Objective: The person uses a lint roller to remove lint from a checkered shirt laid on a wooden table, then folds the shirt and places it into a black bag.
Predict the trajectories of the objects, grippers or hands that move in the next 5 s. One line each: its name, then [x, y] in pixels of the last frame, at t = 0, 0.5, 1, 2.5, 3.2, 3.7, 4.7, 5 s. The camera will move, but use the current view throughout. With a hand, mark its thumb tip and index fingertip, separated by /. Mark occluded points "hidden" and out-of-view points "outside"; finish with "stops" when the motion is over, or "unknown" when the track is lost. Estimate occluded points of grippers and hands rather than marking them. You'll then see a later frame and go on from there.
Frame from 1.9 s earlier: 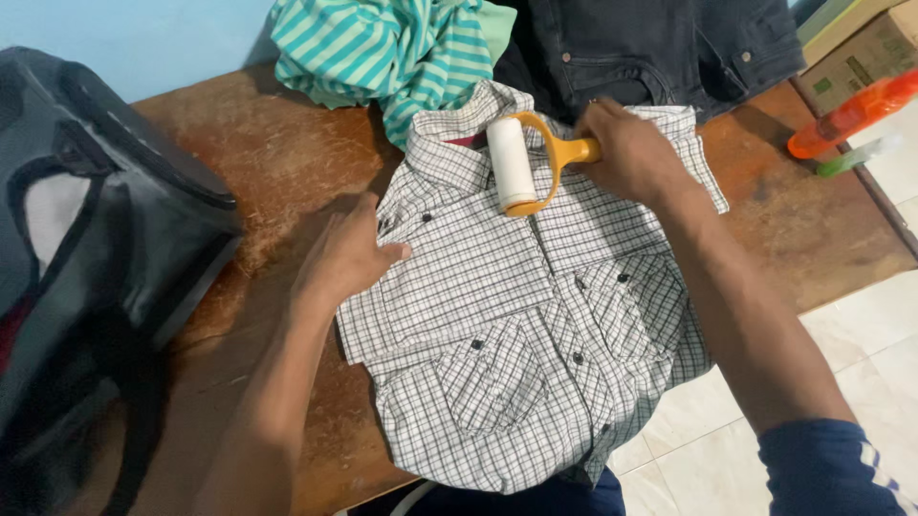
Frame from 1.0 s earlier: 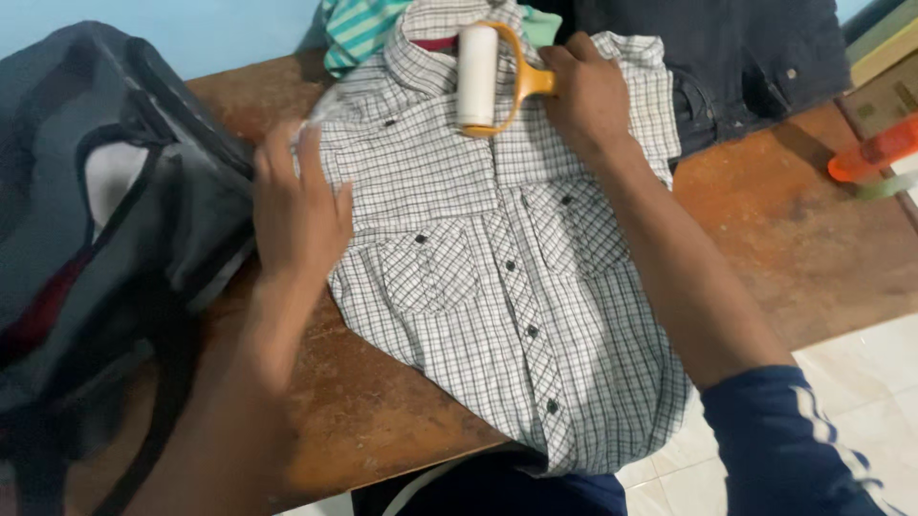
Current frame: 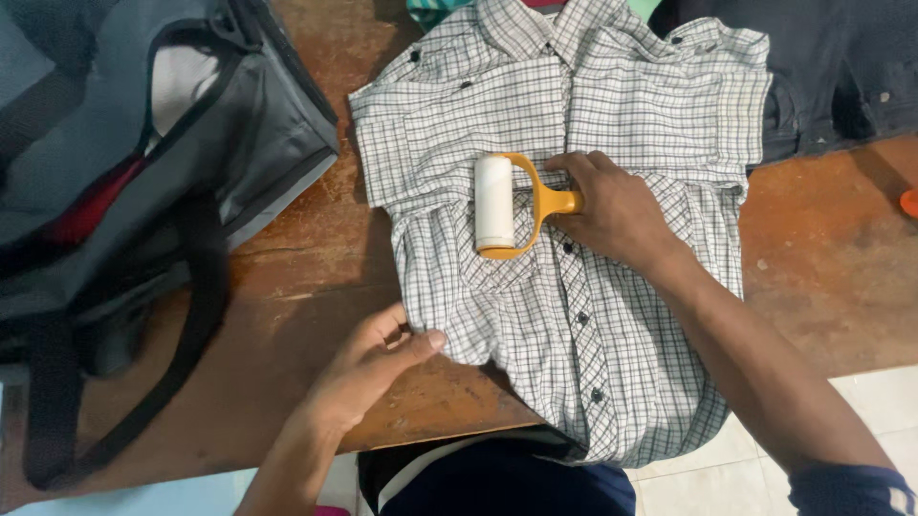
white checkered shirt: [564, 222] [563, 226] [580, 244] [588, 224] [575, 228] stops
lint roller with orange handle: [531, 204] [532, 205] [557, 210] [557, 210] [557, 210] [557, 210] [494, 248] [466, 250]
left hand: [436, 333]/[444, 324] [433, 392]/[431, 376] [382, 381]/[377, 384] [596, 354]/[610, 291] [592, 362]/[606, 298] [539, 360]/[554, 339] [389, 230]/[376, 200] [386, 225]/[372, 197]
right hand: [552, 225]/[553, 165] [553, 224]/[554, 165] [681, 244]/[716, 185] [779, 430]/[764, 412] [723, 250]/[741, 204] [664, 254]/[666, 203] [558, 265]/[522, 229] [529, 267]/[491, 234]

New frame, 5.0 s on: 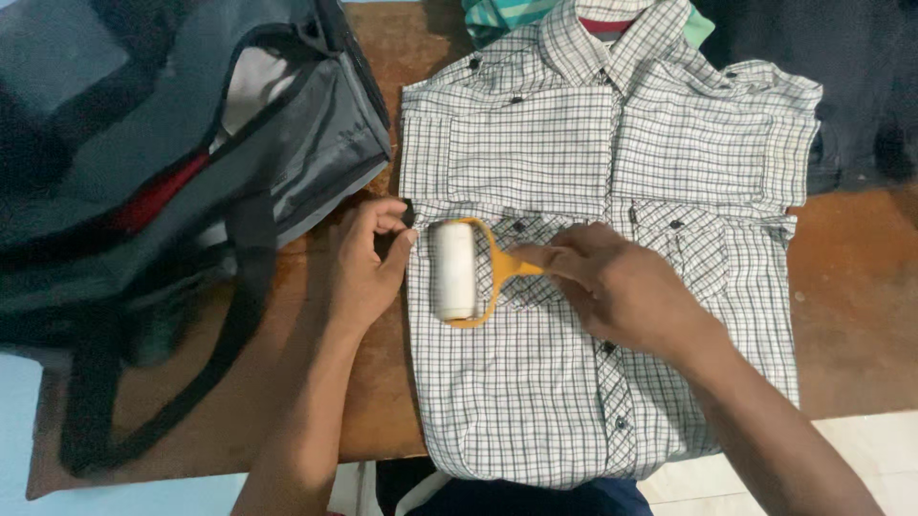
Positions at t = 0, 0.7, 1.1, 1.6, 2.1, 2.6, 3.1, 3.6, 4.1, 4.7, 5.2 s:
lint roller with orange handle: [493, 267] [499, 272] [488, 275] [563, 268] [623, 269] [658, 272] [652, 298] [650, 318] [641, 324] [532, 328] [532, 334]
left hand: [413, 235]/[400, 207] [375, 221]/[377, 207] [378, 226]/[381, 211] [422, 251]/[405, 255] [414, 243]/[401, 228] [422, 280]/[408, 243] [425, 336]/[432, 318] [416, 351]/[411, 319] [408, 357]/[384, 328] [390, 364]/[373, 328] [370, 355]/[362, 330]
right hand: [557, 287]/[520, 252] [554, 288]/[525, 261] [544, 292]/[512, 268] [616, 281]/[586, 257] [682, 288]/[656, 258] [717, 291]/[699, 258] [719, 324]/[689, 293] [720, 342]/[685, 312] [687, 345]/[658, 321] [593, 349]/[556, 315] [590, 349]/[553, 323]

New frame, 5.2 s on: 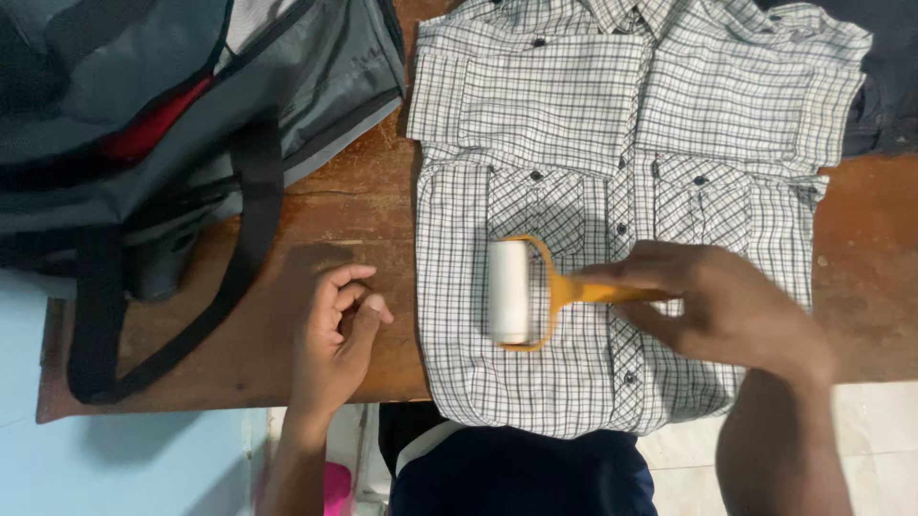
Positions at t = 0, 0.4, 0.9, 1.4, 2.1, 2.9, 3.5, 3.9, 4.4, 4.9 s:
lint roller with orange handle: [551, 291] [608, 300] [732, 312] [794, 242] [803, 229] outside [910, 281] outside [903, 340] [781, 331]
left hand: [381, 300]/[373, 274] [384, 296]/[377, 272] [474, 253]/[479, 228] [589, 271]/[596, 211] [586, 270]/[592, 213] [653, 290]/[672, 231] [656, 288]/[676, 230] [655, 285]/[673, 227] [647, 286]/[669, 228] [642, 289]/[665, 221]
right hand: [610, 310]/[574, 281] [668, 321]/[629, 293] [788, 346]/[765, 295] [824, 270]/[814, 221] [850, 263]/[834, 221] outside outside outside outside [832, 331]/[803, 314]

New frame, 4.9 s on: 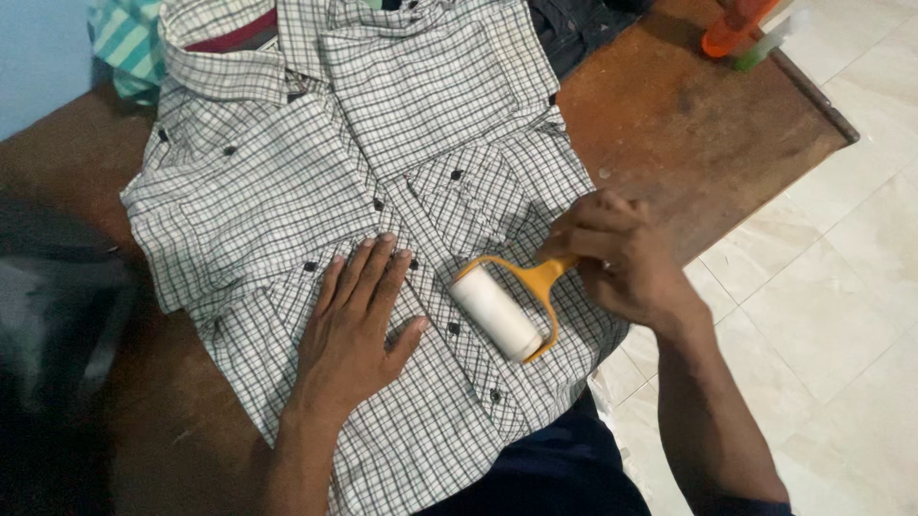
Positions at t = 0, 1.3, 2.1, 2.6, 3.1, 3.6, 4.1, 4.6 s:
white checkered shirt: [397, 239] [397, 239] [397, 239] [397, 239] [397, 239] [392, 239] [387, 238] [417, 313]
lint roller with orange handle: [531, 290] [473, 274] [571, 124] [552, 82] [628, 66] [637, 93] stops
left hand: [425, 319]/[402, 251] [353, 301]/[357, 273] [243, 282]/[248, 261] [203, 287]/[189, 263] [177, 235]/[161, 211] [202, 197]/[107, 119] [181, 195]/[154, 173] [257, 345]/[276, 316]
right hand: [580, 250]/[547, 256] [537, 259]/[493, 245] [598, 162]/[619, 131] [573, 115]/[599, 103] [629, 99]/[674, 51] [420, 85]/[391, 12] [405, 82]/[381, 43] [511, 236]/[460, 212]

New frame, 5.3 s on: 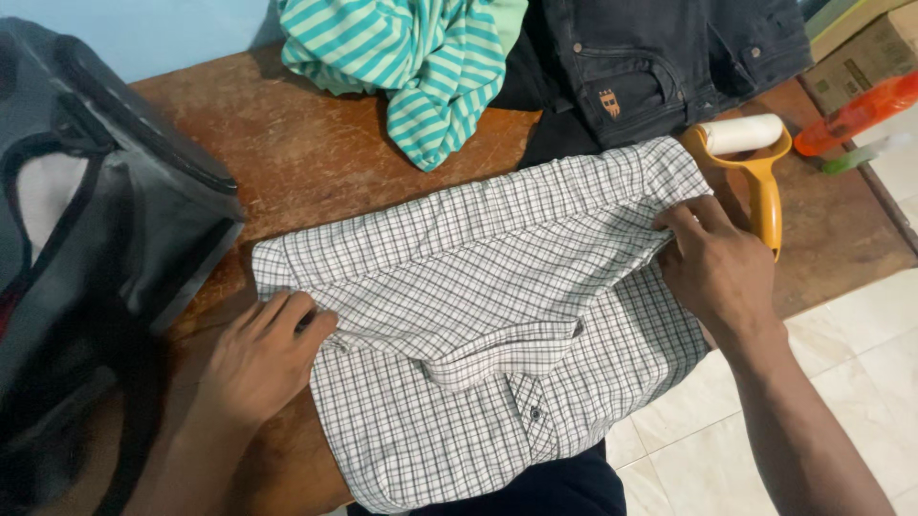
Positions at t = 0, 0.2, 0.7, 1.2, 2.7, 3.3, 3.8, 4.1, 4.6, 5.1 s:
lint roller with orange handle: [752, 165] [752, 165] [752, 165] [752, 165] [754, 183] [685, 206] [675, 189] [701, 232] [714, 244] [672, 216]
left hand: [313, 335]/[326, 321] [313, 354]/[338, 323] [398, 274]/[380, 217] [354, 273]/[324, 221] [584, 269]/[584, 195] [582, 270]/[583, 196] [582, 268]/[580, 196] [581, 268]/[579, 195] [581, 270]/[582, 196] [531, 273]/[520, 210]
right hand: [671, 246]/[663, 223] [675, 249]/[662, 224] [561, 209]/[574, 152] [598, 195]/[638, 137] [758, 247]/[794, 195] [703, 259]/[714, 214] [686, 246]/[699, 203] [713, 285]/[728, 242] [742, 305]/[745, 251] [731, 237]/[721, 201]

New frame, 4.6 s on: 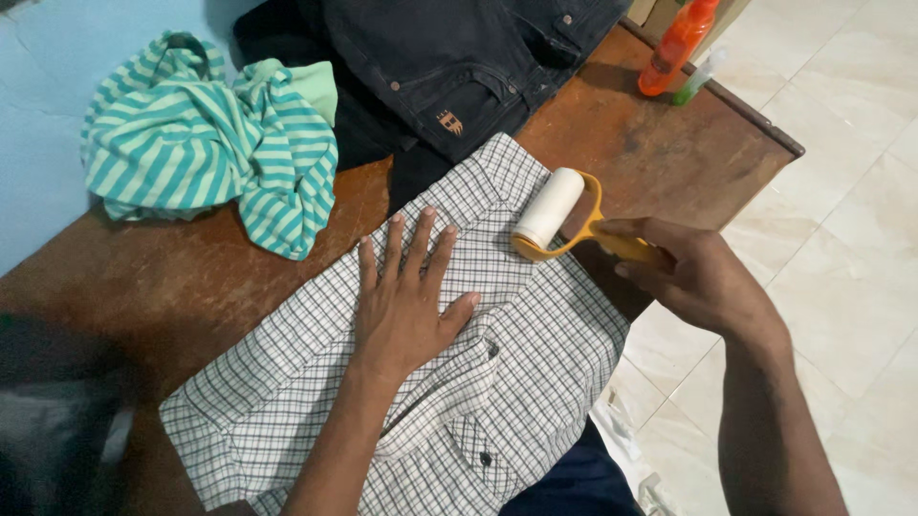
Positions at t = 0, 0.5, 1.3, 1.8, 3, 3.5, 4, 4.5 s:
lint roller with orange handle: [578, 225] [527, 220] [455, 210] [461, 238] [492, 264] [467, 281] [432, 256] [409, 242]
left hand: [477, 296]/[448, 229] [431, 321]/[398, 267] [426, 327]/[392, 275] [427, 328]/[392, 278] [438, 402]/[387, 328] [379, 399]/[345, 341] [357, 391]/[311, 343] [363, 393]/[281, 348]
right hand: [622, 271]/[603, 222] [583, 217]/[558, 191] [476, 185]/[488, 169] [476, 208]/[484, 193] [498, 238]/[511, 220] [476, 271]/[491, 232] [442, 245]/[465, 212] [417, 224]/[444, 197]

